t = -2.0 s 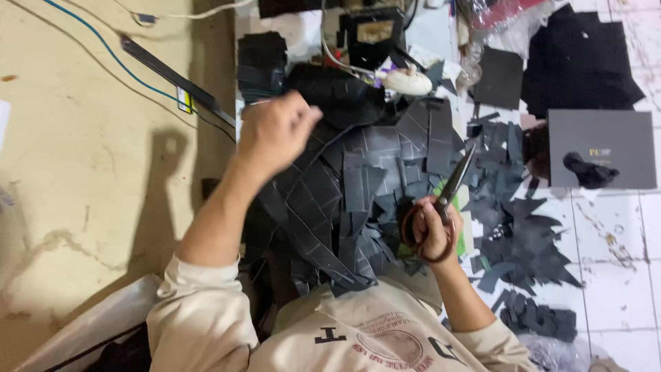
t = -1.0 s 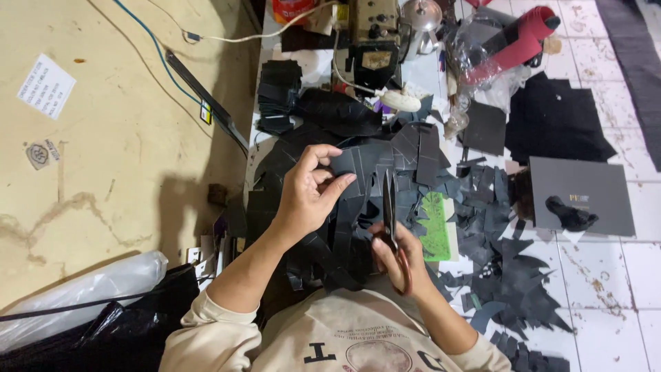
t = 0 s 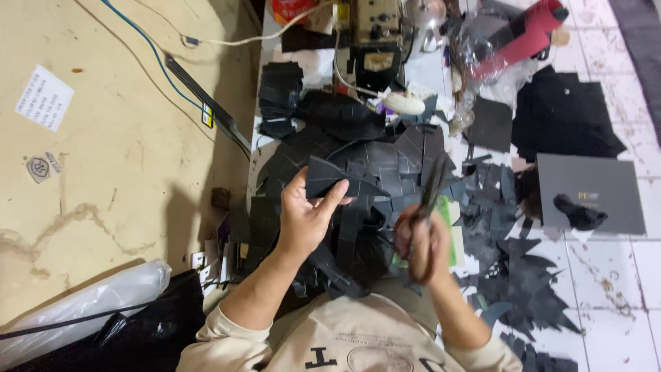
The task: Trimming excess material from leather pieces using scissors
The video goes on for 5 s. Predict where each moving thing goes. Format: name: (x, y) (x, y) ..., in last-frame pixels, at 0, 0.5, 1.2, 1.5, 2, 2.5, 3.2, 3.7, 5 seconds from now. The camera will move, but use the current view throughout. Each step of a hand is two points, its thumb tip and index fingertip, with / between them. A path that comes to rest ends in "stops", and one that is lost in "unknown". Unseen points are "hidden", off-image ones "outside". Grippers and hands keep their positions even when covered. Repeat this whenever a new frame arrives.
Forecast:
scissors with reddish-brown handles: (424, 212) (387, 236) (386, 234) (388, 234) (395, 230) (401, 222) (380, 244) (381, 245) (383, 236)
small black leather piece: (330, 180) (355, 196) (355, 199) (356, 204) (360, 208) (363, 206) (364, 192) (367, 193) (374, 203)
left hand: (347, 184)/(338, 175) (375, 200)/(365, 195) (377, 200)/(365, 197) (379, 208)/(365, 199) (375, 212)/(366, 203) (370, 205)/(365, 194) (361, 207)/(354, 183) (361, 208)/(355, 185) (369, 218)/(363, 196)
right hand: (426, 219)/(402, 229) (381, 250)/(367, 230) (384, 249)/(368, 240) (385, 246)/(369, 239) (394, 245)/(376, 241) (388, 224)/(381, 224) (374, 261)/(360, 242) (378, 259)/(361, 242) (377, 247)/(366, 249)

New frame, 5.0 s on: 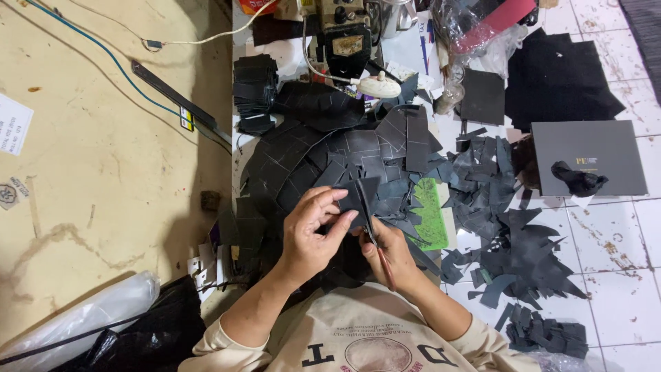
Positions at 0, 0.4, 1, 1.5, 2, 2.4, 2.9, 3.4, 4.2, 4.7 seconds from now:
scissors with reddish-brown handles: (371, 228) (369, 225) (371, 225) (372, 223) (374, 236) (373, 236) (374, 232) (375, 230) (410, 208) (411, 208)
small black leather piece: (356, 195) (352, 203) (357, 210) (361, 215) (327, 218) (327, 215) (333, 214) (344, 220) (236, 126) (259, 91)
left hand: (354, 212)/(344, 189) (355, 215)/(345, 193) (358, 222)/(351, 199) (361, 225)/(356, 203) (331, 214)/(345, 213) (334, 216)/(348, 214) (335, 216)/(352, 212) (340, 223)/(359, 220) (242, 123)/(234, 124) (258, 94)/(253, 88)
right hand: (363, 241)/(355, 242) (365, 236)/(356, 241) (368, 234)/(363, 248) (371, 233)/(359, 242) (376, 253)/(354, 238) (373, 250)/(353, 235) (374, 244)/(357, 238) (370, 247)/(365, 247) (423, 212)/(392, 217) (416, 212)/(395, 215)

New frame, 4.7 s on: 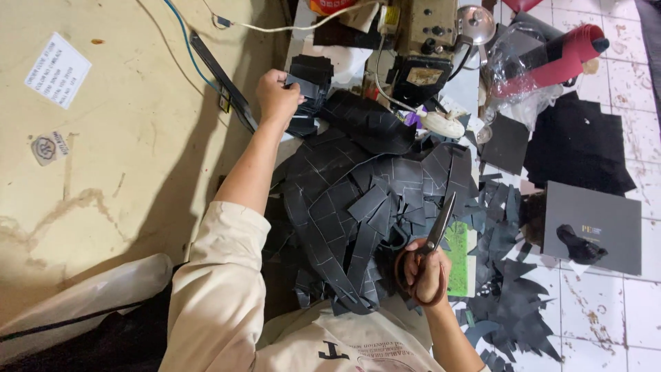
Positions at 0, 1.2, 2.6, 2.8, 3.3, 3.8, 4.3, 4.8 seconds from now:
scissors with reddish-brown handles: (429, 246) (436, 255) (433, 255) (438, 259) (415, 249) (410, 252) (405, 267) (407, 267)
long black leather strip: (367, 246) (367, 246) (367, 246) (372, 232) (393, 229) (375, 243) (359, 217) (365, 238)
left hand: (295, 88)/(291, 81) (295, 88)/(291, 88) (367, 214)/(355, 190) (377, 213)/(366, 199) (375, 199)/(367, 201) (366, 237)/(367, 219) (358, 203)/(349, 190) (378, 244)/(370, 229)
right hand: (435, 252)/(409, 247) (434, 260)/(414, 254) (423, 258)/(410, 251) (423, 259)/(414, 252) (409, 258)/(393, 246) (391, 257)/(390, 260) (402, 278)/(380, 263) (403, 283)/(381, 269)

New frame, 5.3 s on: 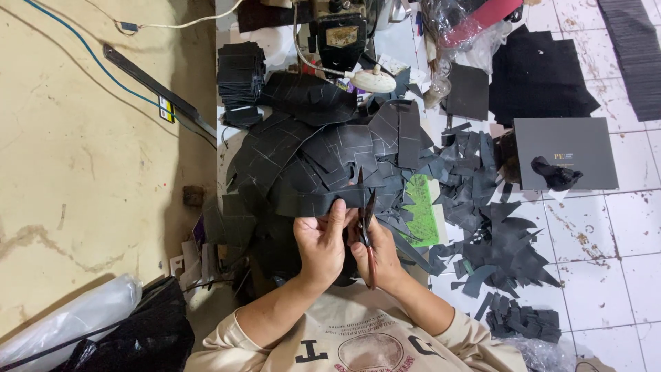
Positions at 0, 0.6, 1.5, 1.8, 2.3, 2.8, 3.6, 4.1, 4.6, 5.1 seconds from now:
scissors with reddish-brown handles: (366, 227) (368, 229) (367, 223) (367, 224) (376, 225) (360, 231) (361, 241) (361, 240) (364, 240) (360, 236)
long black leather strip: (320, 203) (321, 204) (321, 203) (321, 203) (326, 186) (328, 173) (327, 176) stops
left hand: (343, 204)/(337, 190) (343, 206)/(337, 189) (344, 208)/(337, 190) (343, 207)/(336, 190) (348, 193)/(341, 202) (334, 198)/(320, 152) (336, 210)/(314, 159) (335, 210)/(311, 166) (338, 219)/(318, 167) (333, 201)/(312, 155)
right hand: (354, 243)/(344, 233) (362, 243)/(343, 229) (364, 242)/(345, 232) (363, 242)/(346, 237) (381, 236)/(356, 230) (360, 244)/(342, 241) (355, 259)/(341, 238) (359, 255)/(343, 243) stops

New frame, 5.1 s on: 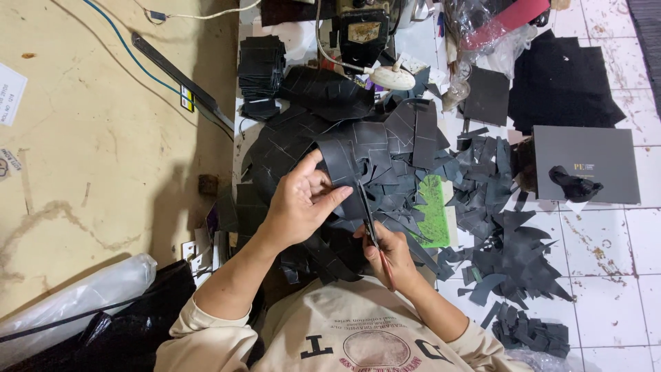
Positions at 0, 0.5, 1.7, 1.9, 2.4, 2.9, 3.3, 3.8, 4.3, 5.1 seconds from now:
long black leather strip: (342, 172) (349, 177) (350, 178) (349, 182) (355, 186) (355, 186) (357, 189) (356, 187) (353, 174) (351, 184)
left hand: (348, 193)/(329, 146) (353, 203)/(334, 159) (357, 207)/(336, 164) (357, 212)/(337, 168) (357, 215)/(340, 166) (358, 216)/(338, 168) (359, 219)/(338, 169) (360, 219)/(338, 170) (358, 204)/(340, 156) (356, 217)/(341, 174)
right hand: (369, 246)/(356, 237) (370, 245)/(362, 248) (370, 245)/(366, 248) (373, 246)/(371, 250) (371, 247)/(366, 250) (374, 251)/(368, 256) (376, 252)/(368, 254) (374, 249)/(366, 252) (370, 249)/(363, 254) (372, 250)/(364, 248)

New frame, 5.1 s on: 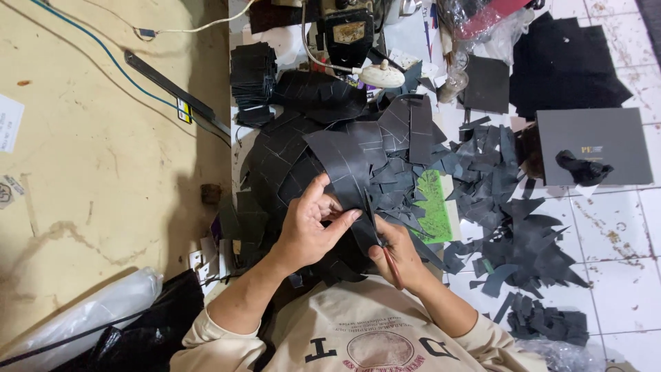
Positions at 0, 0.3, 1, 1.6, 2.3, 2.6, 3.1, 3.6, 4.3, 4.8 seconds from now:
long black leather strip: (348, 184) (339, 184) (353, 179) (354, 180) (357, 183) (357, 186) (359, 186) (355, 193) (359, 199) (364, 204)
left hand: (355, 217)/(337, 174) (356, 213)/(334, 173) (349, 201)/(341, 171) (352, 204)/(343, 176) (354, 205)/(346, 177) (355, 207)/(347, 179) (357, 211)/(349, 184) (352, 202)/(343, 171) (352, 199)/(344, 172) (357, 207)/(349, 180)

